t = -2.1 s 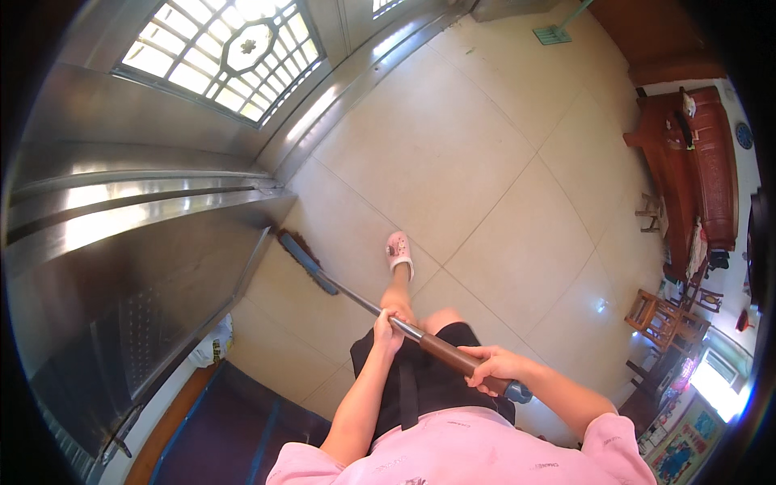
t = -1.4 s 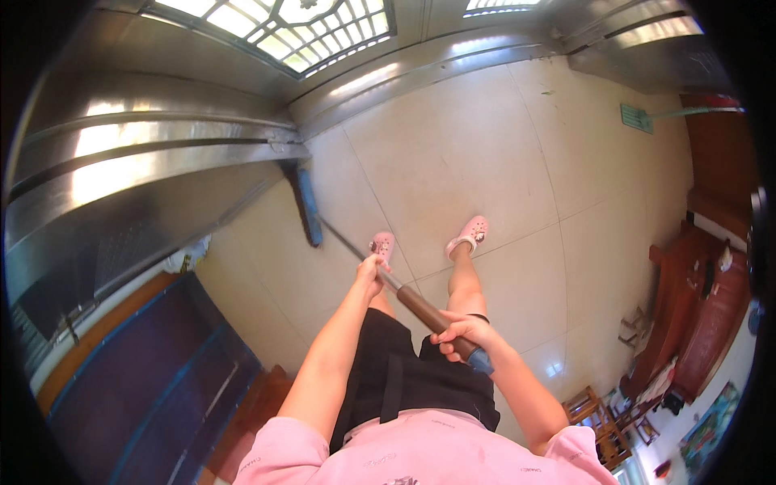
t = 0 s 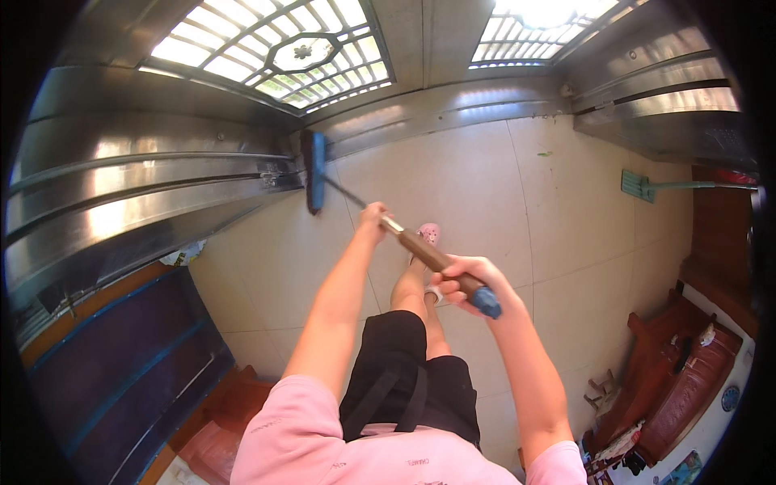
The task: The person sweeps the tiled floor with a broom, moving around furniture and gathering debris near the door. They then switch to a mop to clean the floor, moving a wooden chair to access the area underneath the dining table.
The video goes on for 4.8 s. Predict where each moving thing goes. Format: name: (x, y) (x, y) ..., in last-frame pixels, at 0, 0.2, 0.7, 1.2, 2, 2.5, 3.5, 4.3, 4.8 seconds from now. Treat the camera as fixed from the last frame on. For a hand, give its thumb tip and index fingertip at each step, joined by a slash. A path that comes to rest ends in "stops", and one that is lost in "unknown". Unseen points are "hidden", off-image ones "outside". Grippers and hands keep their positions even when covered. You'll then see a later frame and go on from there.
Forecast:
broom with blue head and brown grip: (378, 216) (461, 219) (489, 227) (519, 226) (591, 286) (634, 303) (581, 377) (587, 276) (595, 151)
left hand: (382, 207)/(383, 209) (475, 226)/(475, 230) (505, 253)/(502, 254) (502, 226)/(500, 226) (563, 274)/(561, 275) (613, 300)/(608, 304) (581, 375)/(563, 383) (605, 246)/(600, 248) (597, 71)/(579, 90)
right hand: (450, 271)/(438, 268) (544, 322)/(522, 306) (560, 423)/(548, 370) (576, 329)/(555, 299) (622, 382)/(611, 357) (634, 421)/(629, 393) (562, 367)/(552, 372) (548, 260)/(552, 257) (547, 135)/(548, 132)

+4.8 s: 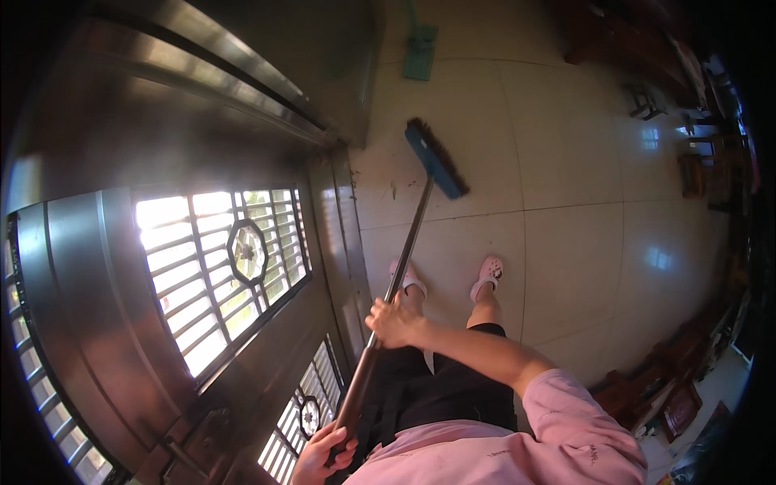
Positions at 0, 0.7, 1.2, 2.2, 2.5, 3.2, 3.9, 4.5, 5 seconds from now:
broom with blue head and brown grip: (394, 289) (385, 283) (426, 311) (345, 274) (352, 306) (290, 229) (311, 264) (272, 266) (227, 179)
left hand: (341, 427)/(355, 419) (360, 406)/(381, 398) (355, 442)/(361, 433) (264, 407)/(276, 387) (222, 468)/(227, 433) (204, 307)/(183, 298) (231, 358)/(218, 351) (144, 380)/(121, 362) (125, 181)/(112, 165)
right hand: (382, 330)/(379, 320) (385, 319)/(383, 314) (406, 351)/(405, 344) (322, 307)/(321, 299) (321, 338)/(326, 333) (277, 235)/(285, 235) (310, 288)/(309, 280) (260, 296)/(259, 290) (239, 204)/(240, 159)

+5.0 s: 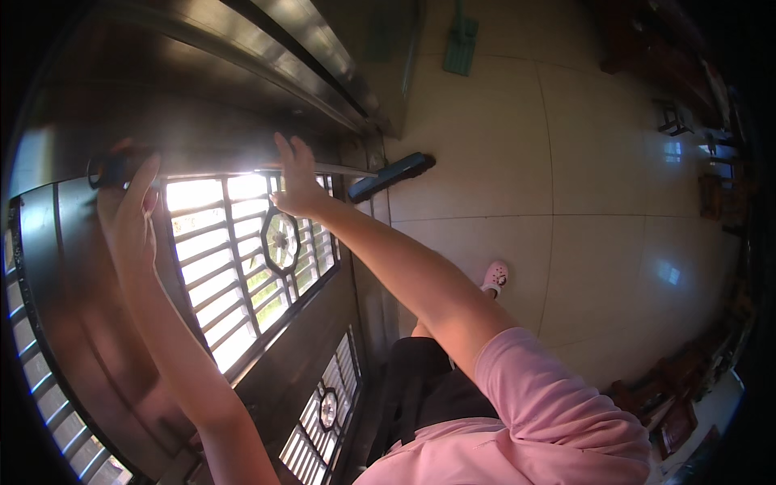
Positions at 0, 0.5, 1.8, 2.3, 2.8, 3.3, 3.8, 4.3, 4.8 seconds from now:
broom with blue head and brown grip: (273, 166) (274, 123) hidden hidden hidden hidden hidden hidden hidden
green flat mop with metal handle: (460, 24) (460, 24) (460, 24) (460, 24) (460, 24) (460, 24) outside outside outside
left hand: (154, 162)/(137, 144) (165, 102)/(124, 123) outside outside outside outside outside unknown
right hand: (279, 193)/(282, 144) (577, 335)/(583, 328) (610, 203)/(606, 208) (605, 220)/(600, 221) (628, 113)/(624, 113) (606, 58)/(605, 58) outside/(583, 2) (579, 1)/(577, 4) (627, 32)/(620, 33)

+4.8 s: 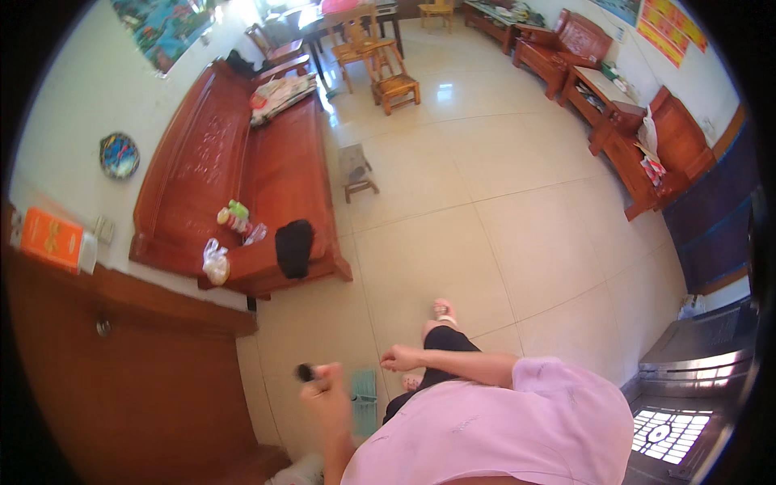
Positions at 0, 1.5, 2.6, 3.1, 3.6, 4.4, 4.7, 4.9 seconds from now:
green flat mop with metal handle: (339, 388) (501, 177) (460, 68) (458, 52) (436, 32) (408, 15) (415, 15) (417, 15)
left hand: (334, 365)/(338, 381) (495, 73)/(497, 86) (444, 12)/(446, 18) (442, 2)/(443, 5) outside outside outside outside
right hand: (385, 366)/(386, 368) (504, 132)/(504, 132) (452, 38)/(454, 38) (448, 27)/(450, 26) (432, 10)/(431, 10) outside outside outside

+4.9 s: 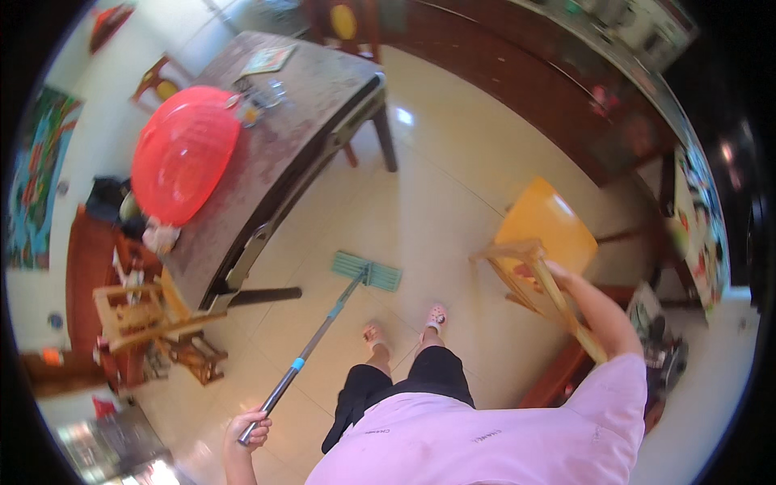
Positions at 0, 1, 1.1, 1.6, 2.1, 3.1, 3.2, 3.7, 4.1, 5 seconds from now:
green flat mop with metal handle: (307, 352) (287, 402) (287, 404) (278, 316) (311, 264) (344, 292) (333, 273) (312, 217) (335, 255) (297, 253)
yellow wooden chair: (540, 261) (500, 275) (498, 278) (493, 301) stops
left hand: (261, 415)/(264, 409) (284, 437)/(284, 443) (291, 448)/(289, 451) (302, 373)/(303, 361) (319, 296)/(328, 318) (364, 321)/(363, 325) (344, 289)/(344, 294) (306, 210)/(306, 213) (346, 277)/(337, 269) (299, 258)/(299, 263)
right hand: (533, 250)/(521, 274) (488, 308)/(475, 330) (478, 315)/(466, 329) (302, 340)/(322, 356) (330, 323)/(332, 324) (382, 390)/(388, 381) (365, 343)/(368, 336) (327, 244)/(329, 242) (362, 328)/(367, 322) (314, 298)/(319, 290)

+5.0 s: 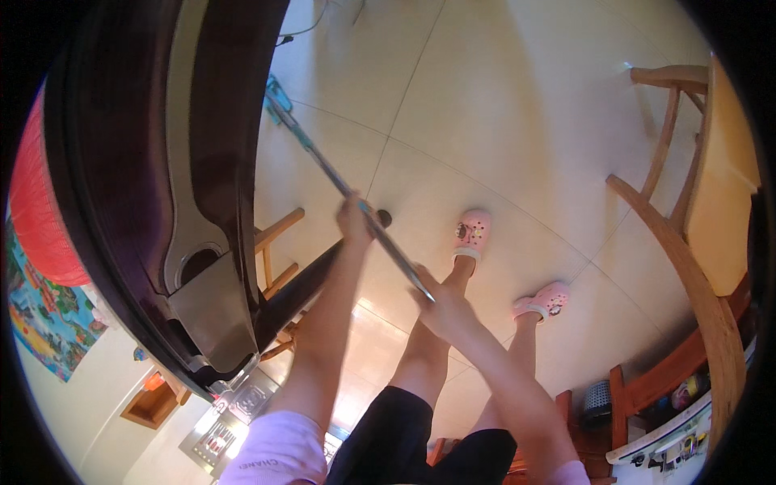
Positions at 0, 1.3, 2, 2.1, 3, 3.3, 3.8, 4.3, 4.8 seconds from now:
green flat mop with metal handle: (346, 192) (387, 255) (507, 293) (533, 302) (498, 236) (580, 320) (529, 185) (578, 326) (581, 318)
left hand: (357, 191)/(360, 200) (425, 283)/(429, 289) (575, 383)/(565, 383) (589, 423)/(578, 423) (550, 292)/(534, 287) (593, 453)/(582, 447) (563, 277)/(543, 272) (557, 432)/(545, 422) (488, 401)/(525, 405)
right hand: (415, 293)/(420, 265) (490, 414)/(496, 391) (595, 475)/(603, 458) outside (579, 417)/(585, 398) outside (564, 437)/(567, 414) outside outside/(450, 484)

